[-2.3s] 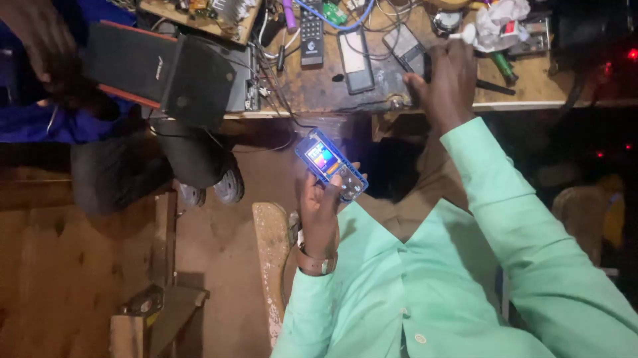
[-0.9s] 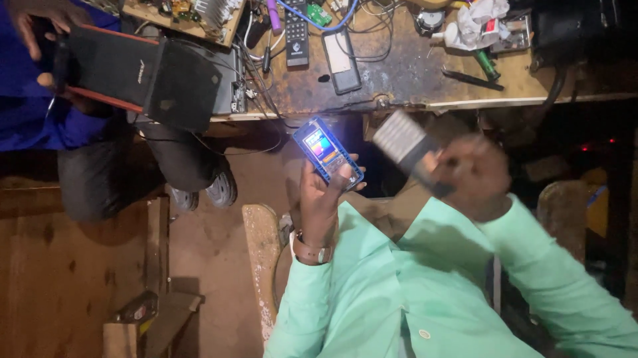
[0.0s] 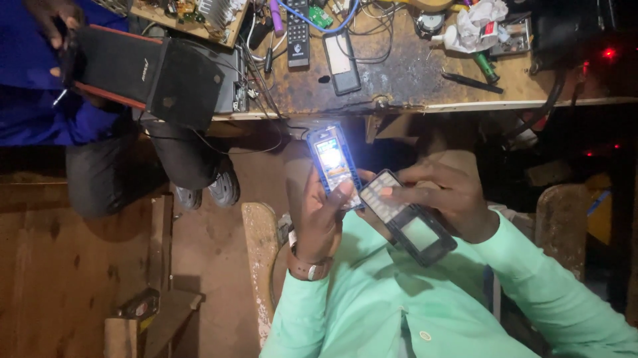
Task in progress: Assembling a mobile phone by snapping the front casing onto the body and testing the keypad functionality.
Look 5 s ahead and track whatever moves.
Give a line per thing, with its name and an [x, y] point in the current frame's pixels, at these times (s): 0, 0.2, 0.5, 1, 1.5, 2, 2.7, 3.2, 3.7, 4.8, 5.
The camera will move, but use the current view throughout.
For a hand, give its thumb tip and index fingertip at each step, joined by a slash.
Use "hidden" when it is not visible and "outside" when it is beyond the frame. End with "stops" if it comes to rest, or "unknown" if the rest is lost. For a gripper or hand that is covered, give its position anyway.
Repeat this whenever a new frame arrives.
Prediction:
blue mobile phone body: [336, 168] [333, 169] [327, 174] [327, 181] [343, 188] [344, 189] [336, 190] [329, 177] [345, 181] stops
black phone front casing with keypad: [407, 218] [404, 211] [396, 219] [392, 226] [400, 220] [401, 228] [392, 218] [392, 217] [400, 208] stops
left hand: [353, 181]/[344, 159] [364, 190]/[341, 164] [363, 189]/[335, 174] [369, 198]/[341, 181] [377, 204]/[352, 187] [375, 203]/[352, 187] [377, 201]/[352, 183] [370, 192]/[341, 178] [386, 200]/[357, 182] [379, 197]/[353, 183] [380, 198]/[355, 184]
right hand: [398, 209]/[384, 196] [404, 201]/[388, 195] [393, 203]/[383, 191] [417, 183]/[395, 179] [383, 202]/[387, 189] [380, 196]/[388, 190] [402, 193]/[397, 187] [429, 167]/[410, 146] [399, 185]/[391, 161] [390, 206]/[385, 174] [388, 202]/[383, 171]

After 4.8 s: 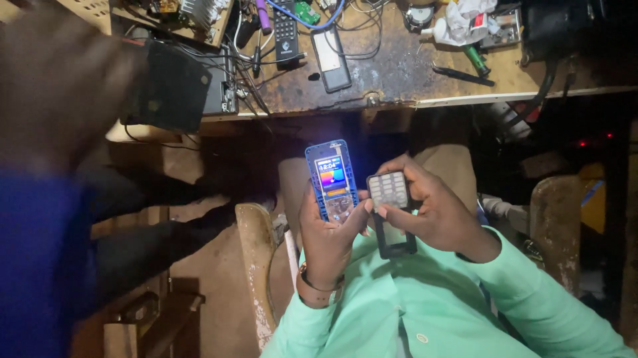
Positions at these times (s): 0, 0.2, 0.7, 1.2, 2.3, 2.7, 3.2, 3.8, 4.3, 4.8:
blue mobile phone body: [333, 181] [333, 183] [331, 181] [328, 178] [353, 174] [352, 173] [353, 173] [357, 188] [386, 200] [389, 193]
black phone front casing with keypad: [392, 214] [389, 213] [387, 214] [384, 216] [355, 172] [353, 171] [354, 171] [358, 187] [391, 200] [392, 195]
left hand: [370, 198]/[344, 184] [371, 198]/[346, 185] [372, 196]/[344, 183] [368, 195]/[342, 181] [332, 189]/[334, 145] [343, 197]/[338, 155] [365, 194]/[333, 150] [350, 196]/[357, 166] [375, 221]/[380, 187] [365, 200]/[378, 181]
right hand: [382, 206]/[376, 174] [380, 203]/[374, 170] [395, 192]/[380, 169] [395, 199]/[382, 203] [369, 193]/[373, 160] [365, 203]/[377, 159] [370, 211]/[384, 159] [397, 178]/[398, 143] [391, 199]/[376, 193] [391, 180]/[391, 172]

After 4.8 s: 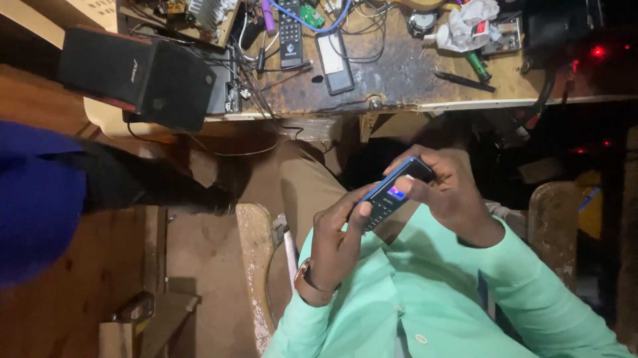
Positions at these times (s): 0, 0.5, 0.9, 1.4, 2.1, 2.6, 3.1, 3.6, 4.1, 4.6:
blue mobile phone body: [391, 193] [377, 210] [394, 215] [396, 197] [393, 153] [417, 81] [422, 66] [422, 62] [417, 66] [415, 55]
black phone front casing with keypad: [394, 195] [375, 205] [392, 208] [392, 189] [393, 153] [417, 81] [429, 64] [422, 62] [417, 66] [415, 55]
left hand: [367, 200]/[380, 181] [343, 187]/[366, 178] [378, 230]/[376, 193] [361, 219]/[368, 183] [391, 196]/[388, 171] [249, 234]/[208, 227] [249, 231]/[230, 238] [251, 230]/[247, 253] stops
right hand: [393, 180]/[393, 173] [380, 229]/[376, 210] [394, 230]/[393, 208] [414, 197]/[402, 175] [386, 162]/[375, 138] [411, 109]/[406, 75] [436, 84]/[415, 67] [416, 78]/[415, 52] [412, 83]/[411, 56] [413, 96]/[412, 44]

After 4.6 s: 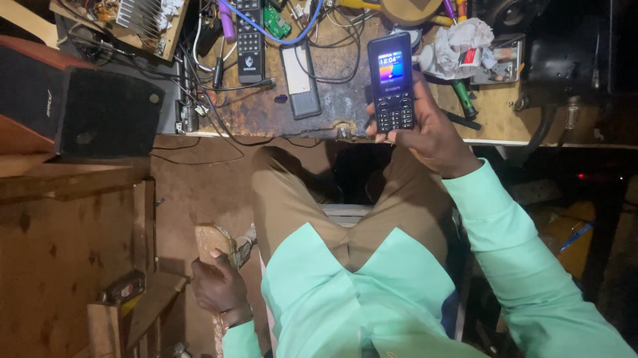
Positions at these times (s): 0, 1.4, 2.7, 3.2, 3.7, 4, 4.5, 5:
blue mobile phone body: [392, 85] [382, 90] stops
black phone front casing with keypad: [392, 85] [382, 90] stops
right hand: [384, 134]/[391, 69] [394, 122]/[379, 78] [393, 123]/[377, 76] [391, 125]/[375, 73] [391, 125]/[377, 74] [394, 129]/[377, 74] stops

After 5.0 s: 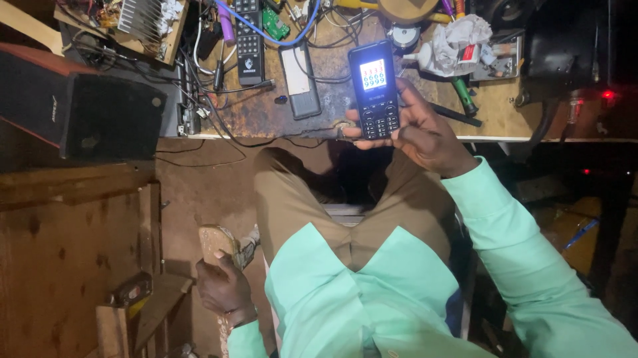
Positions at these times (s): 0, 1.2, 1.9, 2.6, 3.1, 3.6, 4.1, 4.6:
right hand: [386, 130]/[374, 74] [390, 119]/[372, 81] [387, 127]/[376, 83] [394, 117]/[373, 86] [393, 117]/[372, 86] [389, 113]/[367, 95] stops

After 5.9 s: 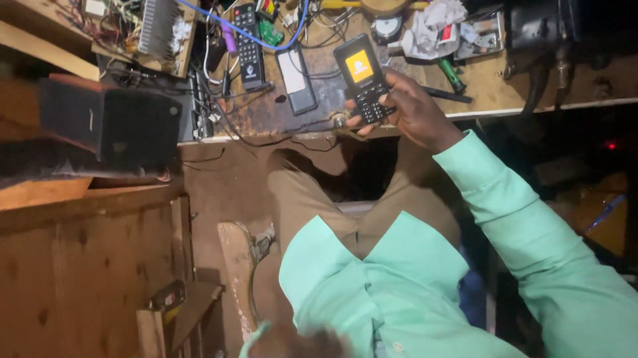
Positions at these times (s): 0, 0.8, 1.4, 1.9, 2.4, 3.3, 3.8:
blue mobile phone body: [365, 80] [380, 63] [365, 77] stops
black phone front casing with keypad: [365, 80] [380, 63] [365, 77] stops
black remote control: [249, 48] [249, 48] [241, 32] [227, 97] [242, 180] [255, 189] [255, 191]
left hand: [295, 341]/[273, 332] [274, 216]/[228, 196] [262, 55]/[229, 36] [248, 118]/[218, 106] [260, 171]/[249, 161] [252, 176]/[260, 167] [257, 173]/[262, 171]
right hand: [375, 92]/[354, 81] [389, 81]/[371, 67] [378, 97]/[360, 80] [379, 99]/[361, 82] [376, 101]/[360, 85] stops

